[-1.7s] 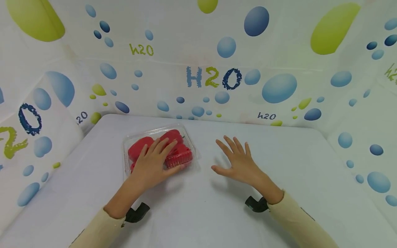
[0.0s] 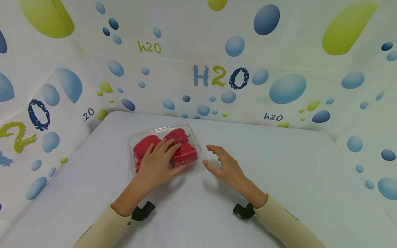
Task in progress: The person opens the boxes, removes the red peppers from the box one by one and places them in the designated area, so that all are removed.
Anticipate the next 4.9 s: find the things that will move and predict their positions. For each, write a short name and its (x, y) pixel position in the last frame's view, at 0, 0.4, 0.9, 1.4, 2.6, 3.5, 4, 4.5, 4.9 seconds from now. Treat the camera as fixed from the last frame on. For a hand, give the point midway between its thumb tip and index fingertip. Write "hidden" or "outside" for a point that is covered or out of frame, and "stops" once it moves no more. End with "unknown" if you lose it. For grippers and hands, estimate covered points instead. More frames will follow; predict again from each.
left hand: (177, 157) (176, 157) (176, 157) (176, 158) (171, 160) (167, 161) (164, 161) (160, 160) (159, 160)

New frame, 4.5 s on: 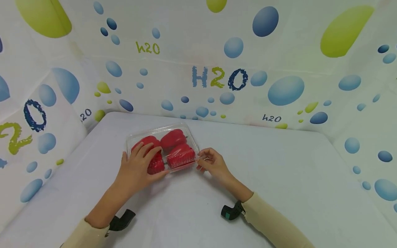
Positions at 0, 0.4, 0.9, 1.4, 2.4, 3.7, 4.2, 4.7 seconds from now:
left hand: (158, 161) (157, 161) (155, 161) (152, 163) (148, 166) (145, 165) (144, 166) (136, 159)

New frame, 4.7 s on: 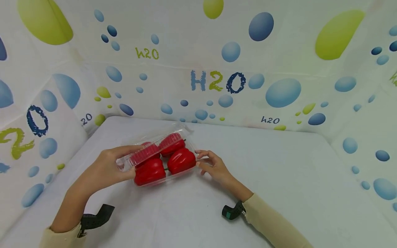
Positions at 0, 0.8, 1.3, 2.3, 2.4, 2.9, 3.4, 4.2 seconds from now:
clear plastic clamshell box: (159, 152) (159, 151) (158, 145) (159, 144) (159, 145) (159, 151) stops
left hand: (137, 162) (126, 143) (116, 136) (118, 142) (119, 144) (122, 148) (123, 152) (127, 165)

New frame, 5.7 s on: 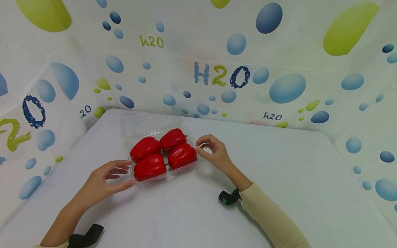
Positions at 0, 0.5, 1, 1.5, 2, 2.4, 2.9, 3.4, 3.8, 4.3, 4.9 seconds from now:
right hand: (192, 146) (188, 149) (182, 152) (178, 154) stops

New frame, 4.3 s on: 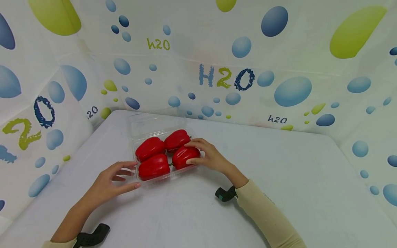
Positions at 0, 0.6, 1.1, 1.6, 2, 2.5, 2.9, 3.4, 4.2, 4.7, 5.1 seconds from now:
right hand: (181, 154) (182, 152) (182, 152) (182, 152) (183, 151) (184, 149) (184, 149) (186, 147) stops

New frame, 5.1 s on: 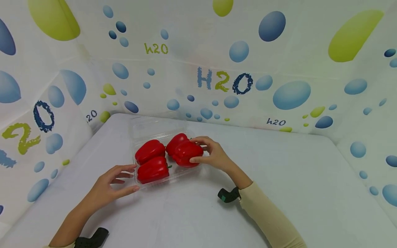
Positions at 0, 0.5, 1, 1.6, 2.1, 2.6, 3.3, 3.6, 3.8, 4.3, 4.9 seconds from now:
red bell pepper: (189, 154) (190, 152) (194, 149) (199, 145) (202, 144) (204, 142) (207, 141) (208, 142) stops
right hand: (186, 149) (188, 148) (192, 144) (197, 140) (200, 139) (203, 138) (205, 137) (206, 137) (207, 137) stops

